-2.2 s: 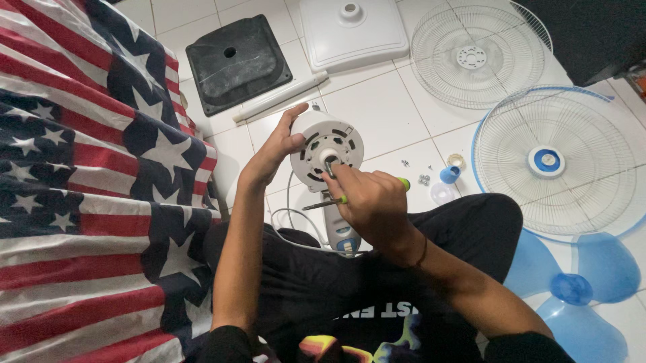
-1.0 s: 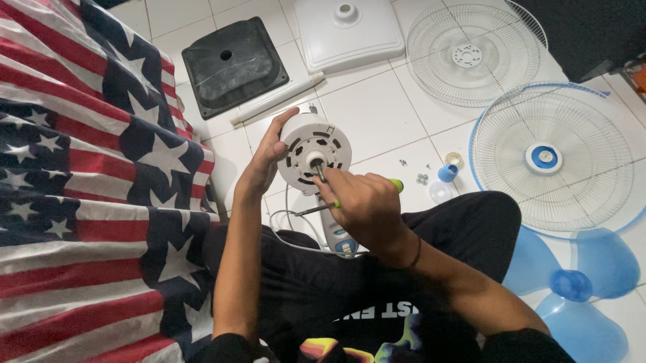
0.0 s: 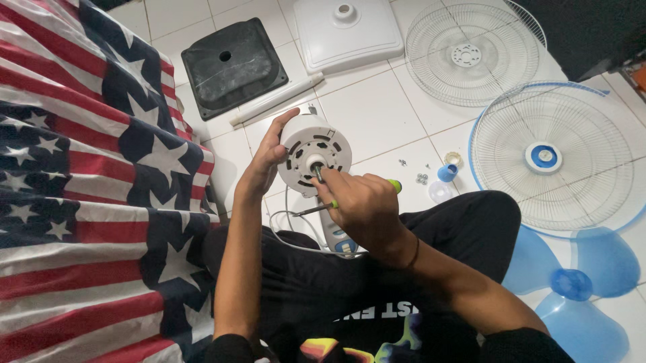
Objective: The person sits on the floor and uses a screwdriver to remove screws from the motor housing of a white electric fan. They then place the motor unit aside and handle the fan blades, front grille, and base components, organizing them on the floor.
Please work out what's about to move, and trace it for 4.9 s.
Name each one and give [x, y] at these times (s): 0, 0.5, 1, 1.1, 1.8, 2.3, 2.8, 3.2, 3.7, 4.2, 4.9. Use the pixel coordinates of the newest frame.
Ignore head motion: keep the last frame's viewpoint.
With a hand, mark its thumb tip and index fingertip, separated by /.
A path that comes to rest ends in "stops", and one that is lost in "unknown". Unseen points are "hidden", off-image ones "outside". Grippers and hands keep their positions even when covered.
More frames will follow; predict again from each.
white fan motor unit with control column: [319, 171] [318, 170] [315, 175] [317, 178] [314, 186] [318, 185] [324, 185] [316, 190] [310, 187] [329, 179] [341, 163]
green-handled screwdriver: [346, 202] [346, 201] [383, 166] [371, 167] [369, 205] [369, 185] [371, 185] [377, 207] [365, 203] [383, 190] [387, 147]
left hand: [280, 151]/[296, 113] [269, 145]/[294, 110] [279, 173]/[296, 117] [281, 184]/[299, 124] [282, 207]/[293, 137] [291, 203]/[300, 136] [295, 197]/[312, 132] [270, 200]/[314, 137] [270, 192]/[301, 137] [306, 174]/[307, 148] [319, 130]/[309, 132]
right hand: [314, 183]/[323, 178] [315, 183]/[323, 176] [344, 170]/[357, 121] [331, 184]/[346, 116] [331, 199]/[330, 177] [336, 197]/[349, 176] [345, 199]/[354, 176] [332, 222]/[337, 189] [329, 194]/[333, 174] [356, 174]/[357, 162] [362, 136]/[373, 125]

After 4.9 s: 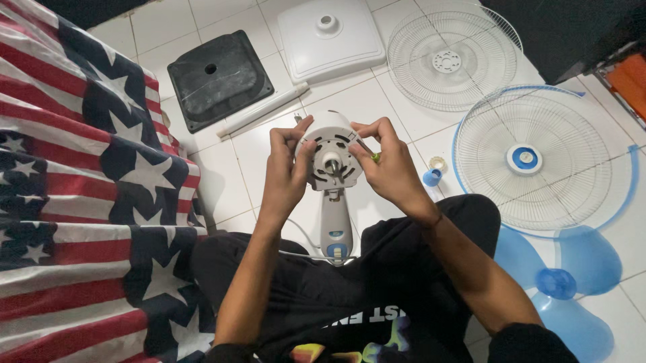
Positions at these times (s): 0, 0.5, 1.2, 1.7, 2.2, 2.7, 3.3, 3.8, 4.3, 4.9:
white fan motor unit with control column: [331, 173] [338, 177] [332, 185] [332, 185] [334, 186] [333, 187] [336, 187] [332, 193] [317, 208] [304, 215]
green-handled screwdriver: [376, 157] [391, 170] [381, 190] [380, 192] [382, 194] [380, 196] [388, 195] [392, 173] [383, 189] [360, 182]
left hand: [309, 142]/[299, 144] [319, 174]/[311, 161] [306, 176]/[303, 168] [303, 182]/[303, 171] [304, 180]/[304, 176] [304, 181]/[304, 174] [311, 191]/[311, 166] [314, 170]/[328, 143] [292, 188]/[309, 165] [285, 196]/[309, 174]
right hand: [351, 147]/[361, 136] [363, 160]/[369, 147] [358, 177]/[362, 159] [359, 180]/[362, 161] [361, 183]/[365, 163] [360, 185]/[363, 165] [368, 183]/[369, 163] [368, 169]/[364, 159] [350, 193]/[339, 180] [329, 209]/[332, 206]

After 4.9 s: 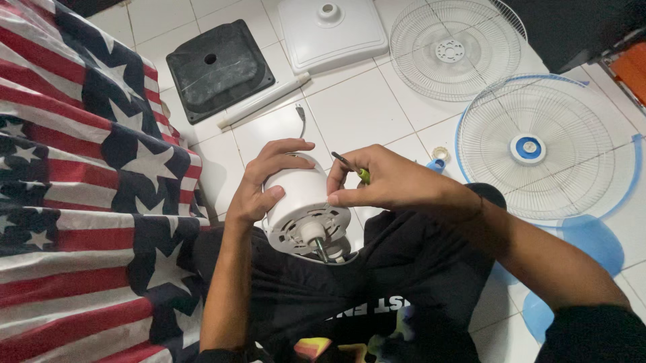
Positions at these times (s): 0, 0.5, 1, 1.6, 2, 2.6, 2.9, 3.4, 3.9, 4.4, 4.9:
white fan motor unit with control column: [306, 210] [308, 211] [305, 206] [303, 206] [299, 200] [309, 201] [309, 202] [316, 197] [315, 196] [317, 182] [316, 175]
green-handled screwdriver: [362, 175] [363, 183] [369, 192] [378, 203] [378, 206] [345, 200] [341, 201] [337, 207] [348, 199] [357, 161] [345, 187]
left hand: [285, 191]/[310, 167] [290, 186]/[317, 169] [283, 182]/[310, 162] [282, 175]/[308, 159] [282, 189]/[298, 163] [289, 197]/[304, 186] [294, 194]/[307, 191] [315, 215]/[310, 196] [309, 201]/[305, 172] [307, 161]/[300, 139] [301, 152]/[292, 133]
right hand: [331, 204]/[334, 201] [336, 212]/[342, 207] [334, 204]/[333, 196] [376, 218]/[349, 180] [358, 217]/[350, 190] [321, 217]/[334, 202] [320, 215]/[331, 198] [320, 225]/[329, 208] [324, 213]/[333, 194] [333, 173]/[338, 154] [317, 192]/[336, 187]

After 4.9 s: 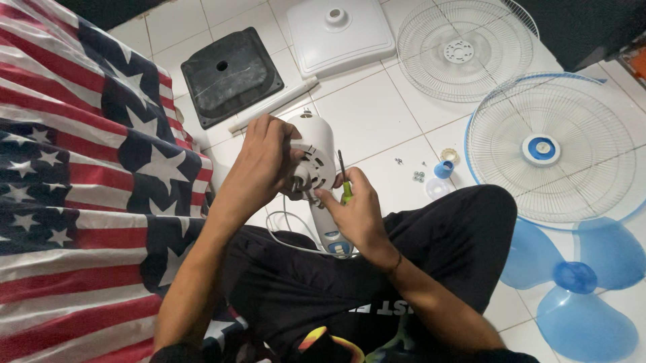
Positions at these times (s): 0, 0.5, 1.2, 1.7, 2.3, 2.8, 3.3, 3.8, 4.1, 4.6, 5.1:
white fan motor unit with control column: [317, 175] [330, 181] [329, 182] [332, 181] [335, 182] [334, 182] [332, 181] [341, 186] [344, 189] stops
green-handled screwdriver: [346, 188] [361, 130] [362, 129] [354, 128] [356, 131] [357, 133] [370, 138] [381, 149] [384, 151] [388, 153] [399, 149]
left hand: [301, 153]/[292, 134] [315, 175]/[311, 153] [318, 174]/[315, 154] [318, 176]/[315, 154] [325, 178]/[312, 154] [321, 180]/[312, 156] [339, 204]/[313, 148] [351, 211]/[334, 155] [358, 215]/[341, 156] [363, 215]/[346, 158] [366, 216]/[338, 154]
right hand: [319, 192]/[337, 187] [327, 126]/[333, 101] [332, 134]/[338, 128] [333, 129]/[345, 138] [330, 133]/[341, 134] [333, 135]/[347, 138] [340, 157]/[357, 139] [352, 184]/[384, 162] [356, 186]/[388, 168] [365, 189]/[394, 166] [358, 180]/[393, 160]

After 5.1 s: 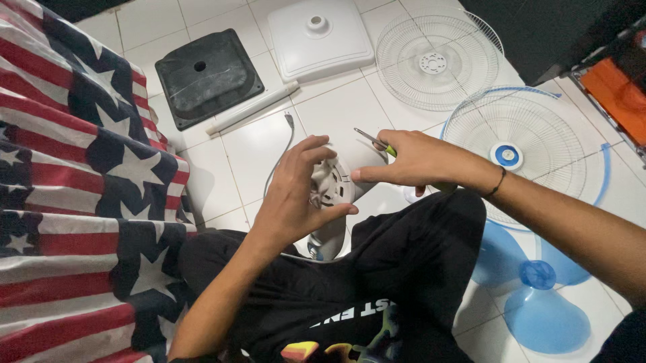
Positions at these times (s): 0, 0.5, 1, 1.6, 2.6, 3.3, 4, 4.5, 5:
white fan motor unit with control column: [341, 186] [339, 185] [333, 181] [331, 180] [325, 173] [324, 173] [326, 179] stops
green-handled screwdriver: [390, 150] [392, 146] [395, 144] [393, 140] [379, 140] [376, 140] [380, 142] [386, 144] [386, 142]
left hand: [359, 214]/[333, 153] [356, 219]/[339, 142] [310, 198]/[291, 148] [308, 191]/[295, 157] [325, 196]/[293, 168] [322, 195]/[291, 166] [301, 185]/[299, 178] [295, 182]/[299, 183] [305, 150]/[306, 136]
right hand: [351, 179]/[382, 161] [352, 176]/[376, 141] [361, 176]/[372, 140] [363, 166]/[369, 127] [343, 160]/[359, 128] [338, 162]/[357, 131] [346, 170]/[359, 133] [360, 178]/[361, 139] [359, 176]/[359, 137]

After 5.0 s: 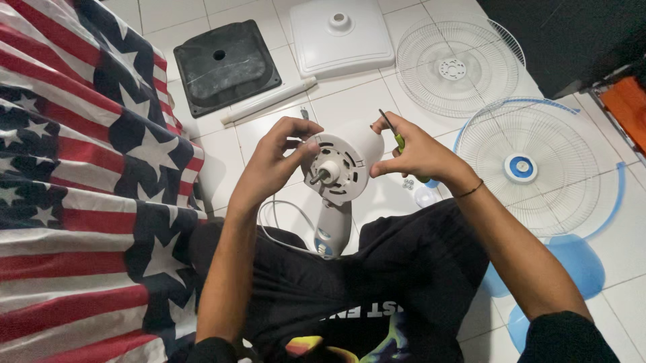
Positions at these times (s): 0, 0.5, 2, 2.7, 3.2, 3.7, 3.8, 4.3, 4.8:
white fan motor unit with control column: [338, 178] [337, 181] [334, 114] [364, 106] [367, 106] [368, 103] [369, 108] [367, 117] [367, 117]
green-handled screwdriver: [400, 141] [395, 140] [428, 156] [416, 199] [412, 194] [405, 198] [404, 199] [393, 205] hidden
left hand: [318, 145]/[319, 130] [320, 152]/[317, 138] [347, 128]/[324, 122] [370, 118]/[350, 115] [373, 117]/[353, 114] [371, 115]/[352, 107] [372, 118]/[350, 105] [350, 128]/[327, 114] [281, 168]/[256, 170]
right hand: [370, 174]/[372, 135] [368, 179]/[373, 140] [405, 151]/[418, 135] [397, 187]/[405, 179] [395, 182]/[403, 176] [390, 186]/[396, 179] [388, 187]/[394, 180] [377, 196]/[383, 190] [341, 208]/[351, 197]

